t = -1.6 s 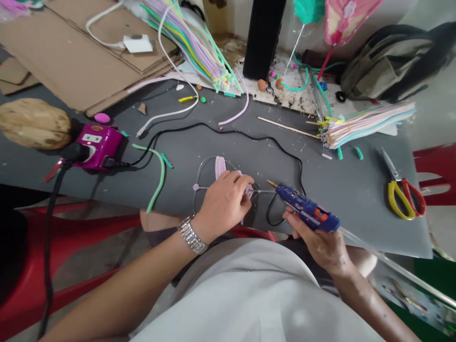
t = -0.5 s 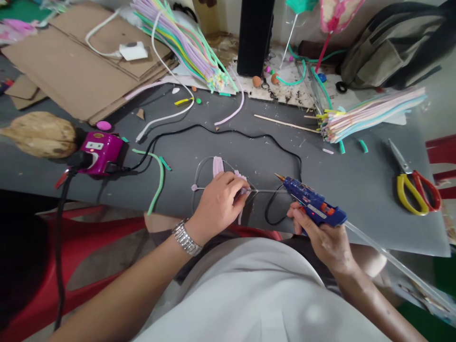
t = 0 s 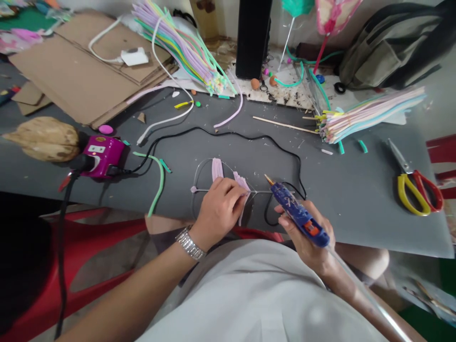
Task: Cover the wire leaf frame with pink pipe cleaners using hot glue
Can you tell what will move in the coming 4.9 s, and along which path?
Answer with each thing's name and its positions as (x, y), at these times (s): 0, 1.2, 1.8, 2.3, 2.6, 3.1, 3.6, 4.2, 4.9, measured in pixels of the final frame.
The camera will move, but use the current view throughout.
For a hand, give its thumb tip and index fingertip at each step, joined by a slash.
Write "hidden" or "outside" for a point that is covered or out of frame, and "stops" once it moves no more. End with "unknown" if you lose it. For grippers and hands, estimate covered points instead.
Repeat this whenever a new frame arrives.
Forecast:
blue hot glue gun: (298, 213) (264, 195) (274, 194) (316, 172) (316, 182) (268, 196) stops
left hand: (244, 195)/(248, 195) (243, 200)/(248, 199) (244, 198)/(248, 198) (243, 198)/(246, 200) (242, 198)/(245, 200) (243, 198)/(247, 199) (244, 198)/(247, 198) (242, 225)/(240, 215) (240, 225)/(244, 222)
right hand: (279, 216)/(283, 212) (257, 201)/(258, 197) (261, 201)/(260, 194) (300, 176)/(294, 179) (299, 189)/(293, 187) (261, 206)/(259, 199) (259, 204)/(259, 200) (259, 203)/(258, 198) (260, 202)/(259, 202)

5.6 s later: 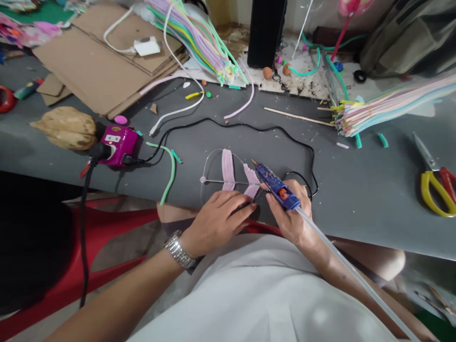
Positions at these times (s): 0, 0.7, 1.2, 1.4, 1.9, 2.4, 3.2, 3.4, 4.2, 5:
blue hot glue gun: (277, 187) (278, 187) (277, 188) (277, 188) (272, 198) (268, 193) (286, 214) (291, 220) (280, 224) (280, 226)
left hand: (248, 217)/(254, 208) (247, 219)/(252, 208) (251, 218)/(252, 209) (253, 217)/(252, 212) (249, 209)/(251, 209) (256, 222)/(254, 211) (246, 211)/(252, 212) stops
right hand: (270, 195)/(269, 194) (270, 195)/(270, 194) (270, 195)/(269, 193) (270, 195)/(269, 192) (268, 206)/(269, 206) (265, 202)/(263, 201) unknown

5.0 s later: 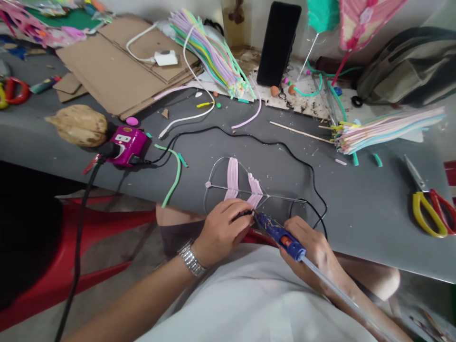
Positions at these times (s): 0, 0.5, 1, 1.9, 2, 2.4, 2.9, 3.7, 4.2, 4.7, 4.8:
blue hot glue gun: (280, 236) (278, 236) (278, 236) (277, 237) (277, 237) (278, 238) (277, 237) (280, 238) (358, 210) (370, 210) (370, 210)
right hand: (286, 239)/(285, 244) (285, 239)/(285, 245) (285, 240)/(286, 247) (284, 239)/(285, 246) (285, 240)/(285, 247) (284, 240)/(285, 247) (284, 240)/(285, 248) (283, 241)/(283, 246) (344, 217)/(338, 211) unknown

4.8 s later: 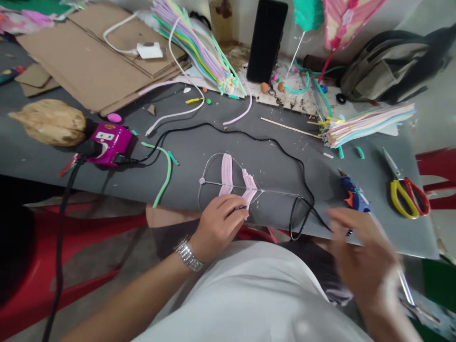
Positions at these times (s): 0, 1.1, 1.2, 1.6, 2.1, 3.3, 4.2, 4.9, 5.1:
left hand: (243, 214)/(249, 216) (242, 214)/(249, 216) (242, 213)/(249, 215) (243, 203)/(249, 206) (248, 194)/(246, 201) (245, 195)/(245, 198) (248, 193)/(248, 197) stops
right hand: (332, 224)/(325, 213) (262, 214)/(252, 205) (262, 214)/(252, 205) (262, 215)/(252, 206) (261, 216)/(253, 207) (263, 219)/(253, 206) (262, 220)/(251, 207) (261, 218)/(248, 207) (262, 215)/(247, 207)

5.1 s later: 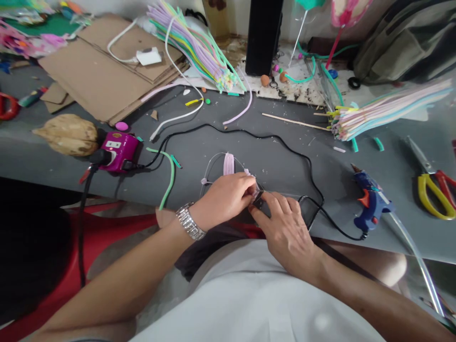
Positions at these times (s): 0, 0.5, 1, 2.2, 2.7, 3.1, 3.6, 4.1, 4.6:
wire leaf frame with pink pipe cleaners: (234, 185) (235, 184) (228, 166) (308, 213) (298, 236) (287, 230) (292, 237) (290, 239) (295, 248)
left hand: (249, 195)/(252, 197) (249, 196)/(250, 200) (211, 196)/(217, 199) (277, 276)/(278, 265) (304, 313)/(291, 292) (293, 293)/(283, 279) (297, 290)/(291, 276) (292, 285)/(284, 279) (300, 298)/(289, 292)
right hand: (266, 217)/(250, 207) (283, 202)/(271, 196) (280, 192)/(274, 200) (300, 274)/(297, 277) (291, 328)/(285, 291) (286, 303)/(283, 278) (321, 296)/(312, 280) (313, 299)/(308, 278) (319, 302)/(313, 283)

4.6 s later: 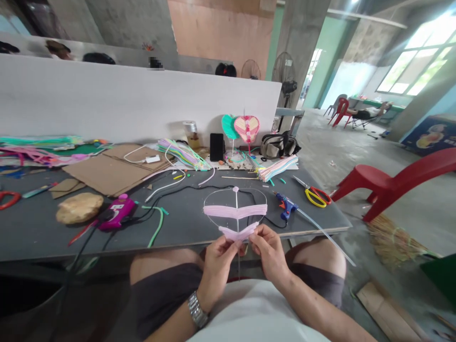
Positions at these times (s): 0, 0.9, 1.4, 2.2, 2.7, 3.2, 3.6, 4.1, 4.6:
wire leaf frame with pink pipe cleaners: (237, 214) (236, 211) (223, 209) (220, 219) (219, 223) stops
left hand: (244, 238)/(242, 246) (240, 235)/(240, 244) (234, 235)/(230, 232) (230, 238)/(227, 245) (232, 239)/(228, 246) (234, 238)/(230, 247) (236, 238)/(230, 249) (234, 242)/(231, 247) (236, 237)/(232, 247)
right hand: (250, 231)/(253, 237) (248, 232)/(251, 237) (237, 239)/(230, 240) (242, 239)/(237, 241) (242, 234)/(237, 233) (236, 233)/(235, 240) stops

